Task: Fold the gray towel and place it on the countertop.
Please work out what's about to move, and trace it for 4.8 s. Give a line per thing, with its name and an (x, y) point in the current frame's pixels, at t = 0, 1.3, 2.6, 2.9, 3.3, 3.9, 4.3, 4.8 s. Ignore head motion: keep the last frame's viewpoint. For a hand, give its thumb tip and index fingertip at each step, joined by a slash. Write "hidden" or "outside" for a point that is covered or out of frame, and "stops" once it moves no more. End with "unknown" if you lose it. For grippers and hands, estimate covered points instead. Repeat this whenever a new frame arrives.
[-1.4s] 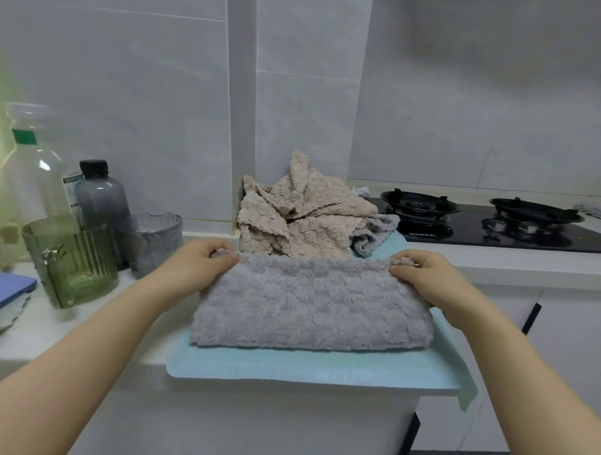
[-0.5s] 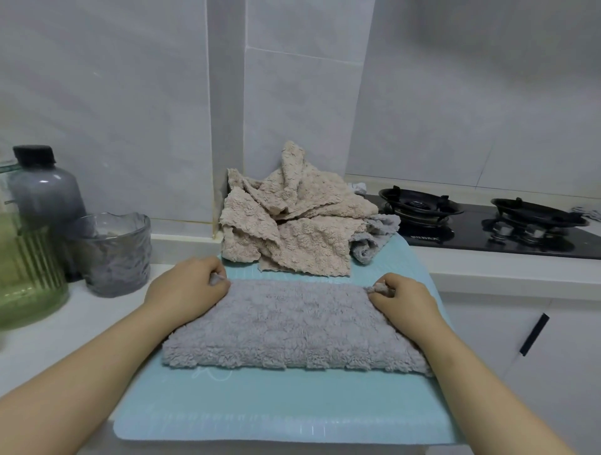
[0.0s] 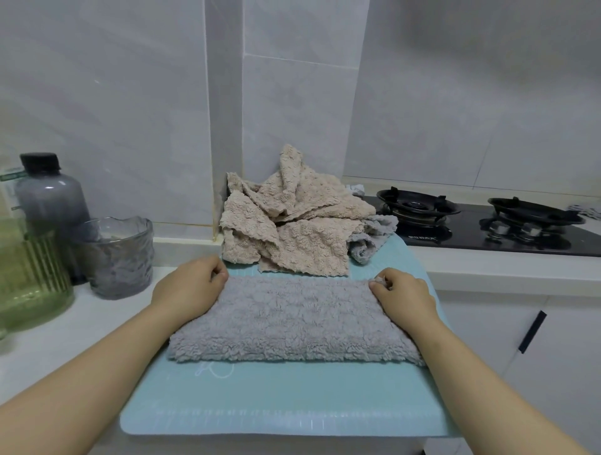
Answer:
gray towel: (297, 319) (297, 311) (254, 306) (251, 307) (256, 306) (259, 305) (258, 302) (254, 298)
left hand: (225, 266)/(225, 273) (220, 254)/(230, 250) (242, 275)/(238, 258) (230, 282)/(227, 262) (248, 293)/(251, 266) (238, 302)/(244, 270) (237, 301)/(239, 270) (237, 293)/(234, 284)
right hand: (372, 277)/(373, 285) (386, 262)/(376, 242) (278, 233)/(279, 220) (260, 278)/(257, 271) (262, 286)/(263, 266) (275, 278)/(295, 275) (272, 291)/(290, 282) (273, 293)/(287, 291)

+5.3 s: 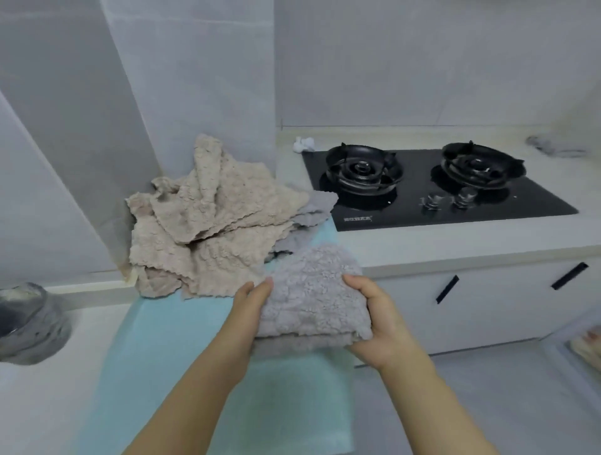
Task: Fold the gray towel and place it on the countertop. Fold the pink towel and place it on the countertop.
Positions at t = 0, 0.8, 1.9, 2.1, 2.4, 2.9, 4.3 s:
gray towel: (311, 298) outside outside outside (598, 140) (553, 145) (558, 132)
left hand: (281, 271)/(273, 282) outside (590, 187)/(570, 173) (579, 182)/(558, 170) (571, 160)/(563, 141) (532, 158)/(524, 148) (553, 156)/(542, 155)
right hand: (336, 287)/(309, 278) outside outside outside/(600, 181) (596, 152)/(597, 143) (552, 160)/(545, 155) (572, 161)/(569, 159)

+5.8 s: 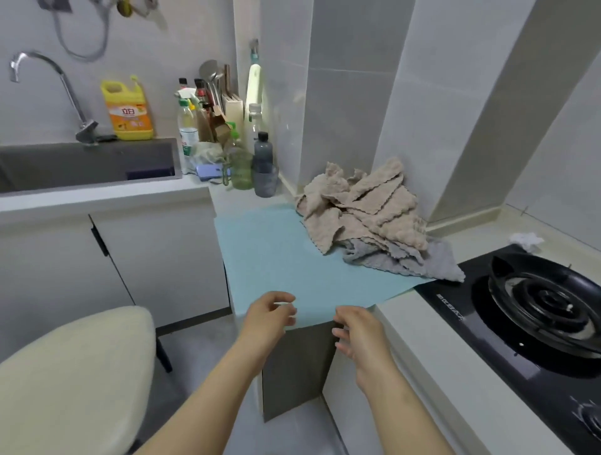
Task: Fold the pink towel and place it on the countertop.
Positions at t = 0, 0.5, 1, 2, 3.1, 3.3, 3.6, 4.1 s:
pink towel: (325, 225) (316, 203) (316, 200) (260, 212) (254, 232) (256, 233) (255, 231) (262, 227)
left hand: (290, 302)/(298, 295) (292, 221)/(298, 218) (307, 209)/(311, 203) (275, 213)/(270, 211) (281, 203)/(286, 204) (280, 204)/(288, 198) (281, 207)/(290, 201) (281, 198)/(273, 189)
right hand: (338, 306)/(334, 306) (324, 235)/(325, 230) (325, 226)/(336, 224) (278, 238)/(269, 243) (274, 217)/(276, 214) (278, 224)/(286, 217) (275, 227)/(269, 226) (308, 216)/(308, 217)

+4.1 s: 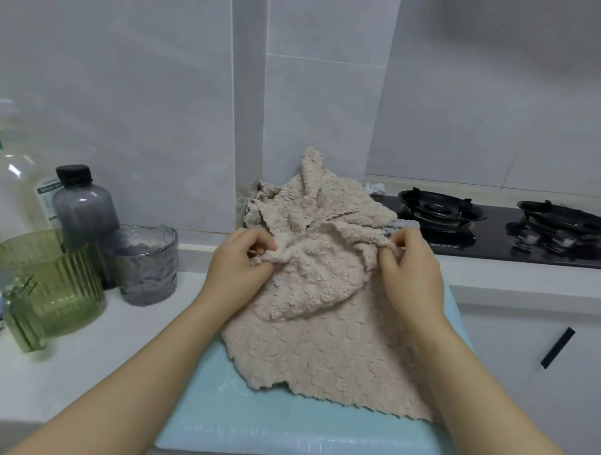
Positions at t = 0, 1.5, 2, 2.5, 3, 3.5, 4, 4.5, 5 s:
pink towel: (324, 324) (333, 320) (332, 308) (332, 312) (330, 317) (336, 316) (330, 301) (329, 298) (335, 373)
left hand: (270, 262)/(276, 251) (255, 225)/(272, 227) (272, 235)/(273, 225) (267, 212)/(261, 230) (280, 227)/(264, 212) (297, 283)/(298, 289) (280, 356)/(297, 342) (238, 324)/(254, 327) (249, 392)/(249, 370)
right hand: (386, 244)/(388, 245) (413, 240)/(403, 240) (413, 234)/(404, 230) (412, 248)/(403, 245) (400, 243)/(401, 235) (369, 285)/(372, 295) (371, 384)/(355, 367) (396, 368)/(383, 364) (416, 410)/(448, 431)

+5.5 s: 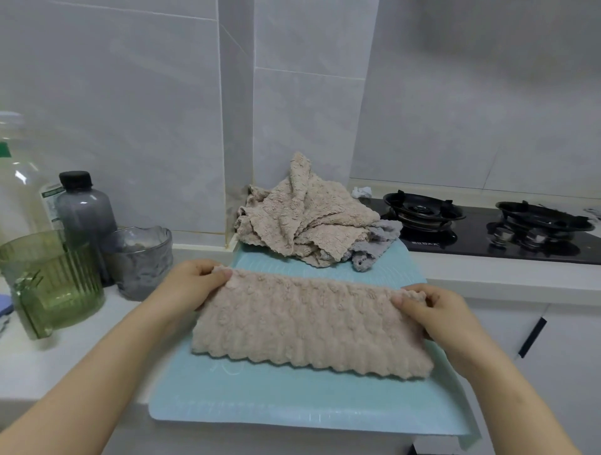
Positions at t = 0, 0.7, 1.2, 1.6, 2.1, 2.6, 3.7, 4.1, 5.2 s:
pink towel: (313, 324) (311, 317) (309, 316) (310, 316) (319, 313) (323, 312) (268, 302) (269, 310) (270, 307)
left hand: (231, 271)/(237, 279) (241, 263)/(244, 265) (234, 268)/(244, 268) (230, 265)/(241, 264) (305, 311)/(310, 276) (308, 317)/(311, 284) (258, 285)/(260, 266) (263, 288)/(268, 266) (253, 292)/(233, 255)
right hand: (390, 297)/(387, 301) (375, 278)/(375, 287) (372, 280)/(371, 284) (375, 279)/(371, 282) (387, 270)/(385, 256) (367, 308)/(376, 259) (293, 262)/(295, 246) (268, 292)/(274, 267) (284, 291)/(306, 273)

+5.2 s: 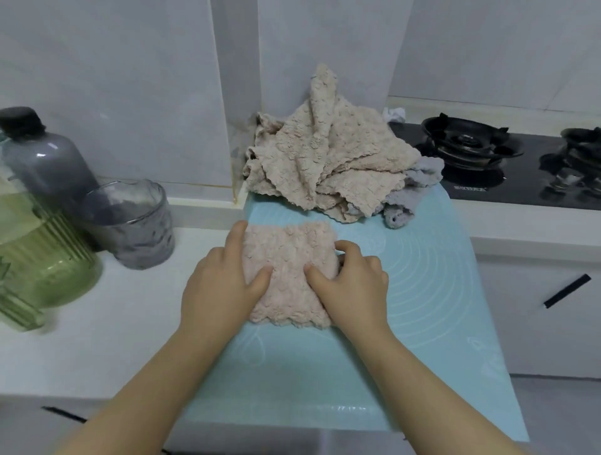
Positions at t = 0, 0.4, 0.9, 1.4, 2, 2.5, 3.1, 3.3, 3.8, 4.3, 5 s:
pink towel: (289, 275) (291, 293) (425, 287) outside outside outside outside outside outside outside outside
left hand: (269, 261)/(243, 216) (277, 259)/(241, 235) (444, 254)/(441, 228) outside outside outside outside outside outside outside outside
right hand: (307, 260)/(332, 235) (306, 267)/(325, 278) (496, 263)/(496, 249) outside outside outside outside outside outside outside outside

